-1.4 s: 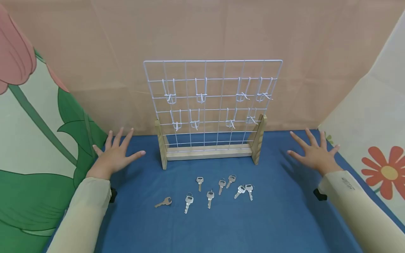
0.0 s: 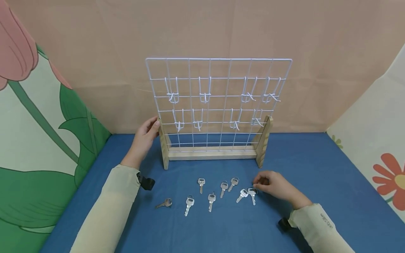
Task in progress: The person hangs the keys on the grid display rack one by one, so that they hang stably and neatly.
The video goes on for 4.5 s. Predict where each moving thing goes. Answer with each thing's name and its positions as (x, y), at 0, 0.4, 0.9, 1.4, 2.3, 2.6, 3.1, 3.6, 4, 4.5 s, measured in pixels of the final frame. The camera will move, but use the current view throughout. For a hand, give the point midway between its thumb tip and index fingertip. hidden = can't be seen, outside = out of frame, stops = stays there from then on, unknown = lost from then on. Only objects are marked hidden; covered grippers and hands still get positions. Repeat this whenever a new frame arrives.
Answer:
silver key with ring: (252, 195) (253, 195) (253, 194) (253, 174) (271, 125) (278, 113) (273, 108) (268, 104) stops
right hand: (250, 185) (252, 190) (253, 187) (255, 173) (274, 124) (283, 107) (277, 100) (277, 103) (253, 152) (244, 187)

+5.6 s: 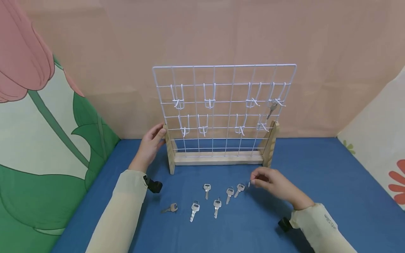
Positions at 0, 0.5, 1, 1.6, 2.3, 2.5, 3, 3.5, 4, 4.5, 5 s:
silver key with ring: (249, 183) (251, 174) (258, 158) (264, 137) (263, 134) stops
silver key with ring: (240, 190) (240, 190) (240, 190) (240, 190) (240, 190) (240, 190) (240, 190) (239, 190) (240, 191) (238, 173) (244, 158)
right hand: (249, 183) (251, 171) (260, 152) (266, 132) (264, 130) (265, 135) (242, 174) (240, 184) (241, 184) (238, 173) (245, 150)

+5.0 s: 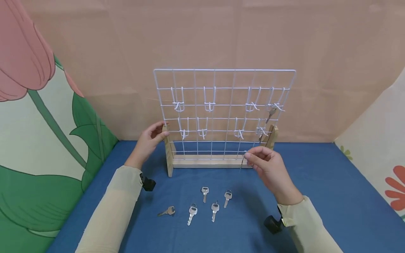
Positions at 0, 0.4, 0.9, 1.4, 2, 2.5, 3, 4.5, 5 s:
silver key with ring: (243, 161) (251, 132) (253, 118) (253, 119) (250, 111) stops
silver key with ring: (227, 198) (227, 198) (227, 198) (227, 198) (227, 198) (227, 198) (227, 198) (228, 197) (227, 170)
right hand: (244, 154) (254, 127) (256, 111) (256, 111) (251, 108) (243, 143) (226, 177) (227, 188) (228, 166)

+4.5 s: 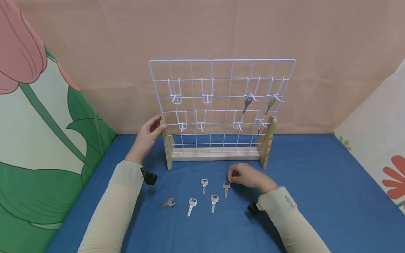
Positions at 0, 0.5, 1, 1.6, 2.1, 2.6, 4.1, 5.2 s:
silver key with ring: (227, 188) (226, 162) (235, 147) (238, 138) (235, 133) (237, 129) stops
silver key with ring: (214, 202) (214, 202) (214, 202) (214, 202) (214, 202) (214, 202) (215, 200) (211, 185)
right hand: (226, 180) (227, 159) (238, 141) (239, 132) (236, 128) (233, 134) (215, 193) (210, 175)

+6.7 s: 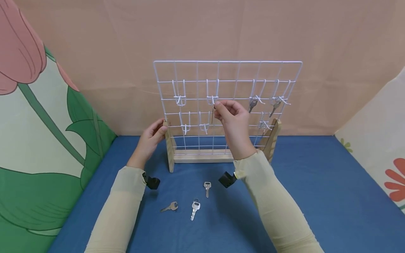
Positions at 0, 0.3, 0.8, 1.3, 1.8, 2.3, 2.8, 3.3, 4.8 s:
silver key with ring: (208, 188) (208, 188) (208, 188) (208, 188) (207, 190) (207, 192) (207, 186) (206, 169) (209, 139)
right hand: (213, 102) (213, 100) (215, 118) (206, 165) (200, 184) (202, 188) (203, 177) (204, 164) (206, 133)

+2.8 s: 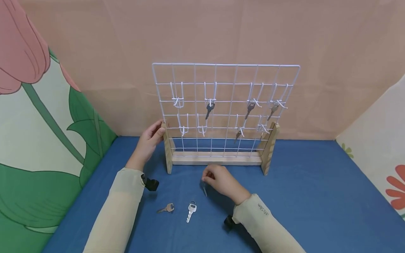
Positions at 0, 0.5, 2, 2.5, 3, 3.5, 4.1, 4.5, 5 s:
silver key with ring: (204, 188) (202, 171) (206, 141) (206, 135) (202, 134) stops
silver key with ring: (191, 212) (191, 212) (191, 212) (191, 212) (191, 212) (191, 212) (190, 212) (190, 210) (192, 198)
right hand: (200, 179) (201, 166) (203, 135) (203, 130) (203, 150) (192, 192) (191, 204) (191, 203) (190, 190)

